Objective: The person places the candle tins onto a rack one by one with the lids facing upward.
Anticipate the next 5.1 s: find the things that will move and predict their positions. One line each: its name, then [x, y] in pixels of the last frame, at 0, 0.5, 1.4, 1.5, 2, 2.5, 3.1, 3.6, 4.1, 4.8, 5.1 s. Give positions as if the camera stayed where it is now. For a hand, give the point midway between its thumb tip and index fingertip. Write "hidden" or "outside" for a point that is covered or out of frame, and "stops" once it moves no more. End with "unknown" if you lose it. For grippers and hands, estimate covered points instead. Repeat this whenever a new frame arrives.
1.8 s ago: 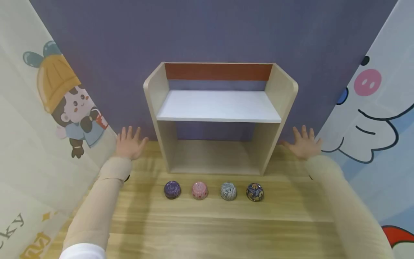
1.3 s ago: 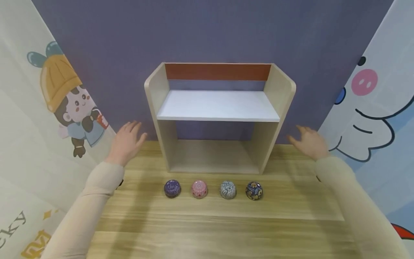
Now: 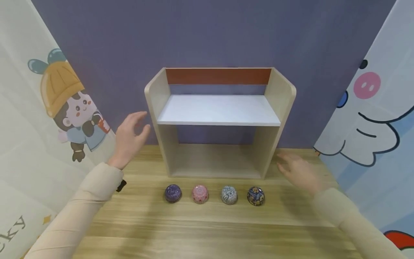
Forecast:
left hand: [146, 119] [155, 103] [159, 110] stops
right hand: [281, 159] [273, 166] [261, 173] [260, 175] [258, 185] [261, 194] [255, 200] [253, 199] [253, 199] [257, 192] [258, 190]

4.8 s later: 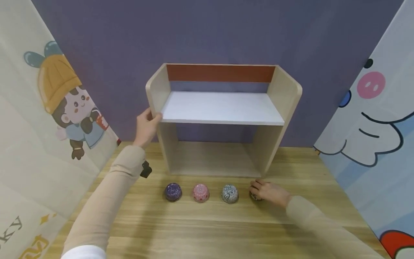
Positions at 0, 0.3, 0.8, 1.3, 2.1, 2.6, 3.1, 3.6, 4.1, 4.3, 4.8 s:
dark blue and gold patterned candle tin: [257, 193] [257, 189] [258, 182] [257, 174] [249, 168] [249, 165] [245, 163] [244, 163] [243, 159] [241, 154] [229, 139]
right hand: [259, 191] [260, 189] [259, 183] [257, 177] [251, 171] [250, 168] [243, 164] [241, 164] [240, 160] [238, 155] [226, 140]

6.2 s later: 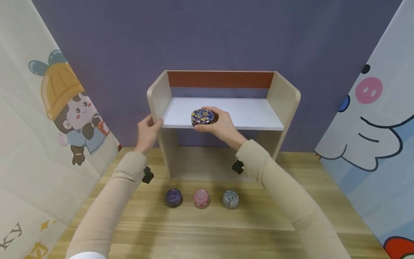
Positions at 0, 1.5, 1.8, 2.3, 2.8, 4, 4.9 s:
dark blue and gold patterned candle tin: [203, 117] [184, 107] [181, 107] [179, 108] [178, 110] stops
right hand: [200, 117] [181, 106] [178, 106] [177, 107] [175, 110] [176, 109] [192, 95]

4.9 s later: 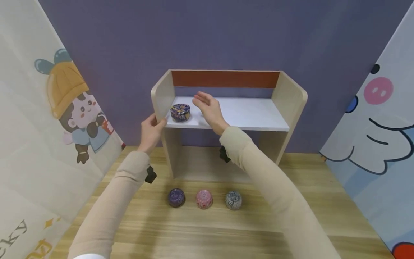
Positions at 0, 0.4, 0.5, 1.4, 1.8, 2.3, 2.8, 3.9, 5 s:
right hand: [196, 94] [206, 99] [208, 101] [222, 148] [227, 162] [231, 176] [234, 190] [231, 205] [229, 203]

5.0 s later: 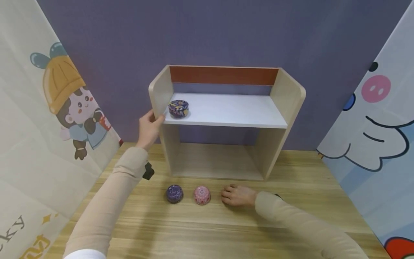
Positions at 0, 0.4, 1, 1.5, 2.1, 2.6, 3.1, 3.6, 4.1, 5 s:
white and gray patterned candle tin: [230, 197] [231, 195] [229, 191] [225, 179] [227, 166] [226, 162] [226, 161] [225, 161] [226, 159] [222, 152]
right hand: [227, 200] [230, 194] [230, 191] [224, 181] [223, 167] [223, 163] [226, 162] [224, 160] [223, 160] [219, 153]

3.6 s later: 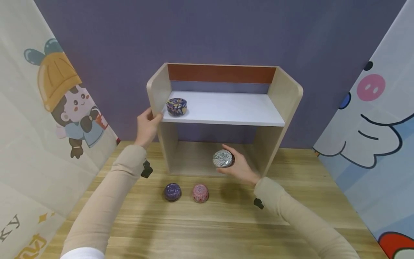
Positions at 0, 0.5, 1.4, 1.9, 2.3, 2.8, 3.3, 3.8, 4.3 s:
white and gray patterned candle tin: [223, 159] [224, 157] [220, 150] [218, 137] [219, 125] [215, 113] [210, 107] [210, 102] [210, 102]
right hand: [222, 158] [222, 158] [217, 151] [215, 137] [215, 125] [212, 111] [207, 105] [207, 100] [207, 100]

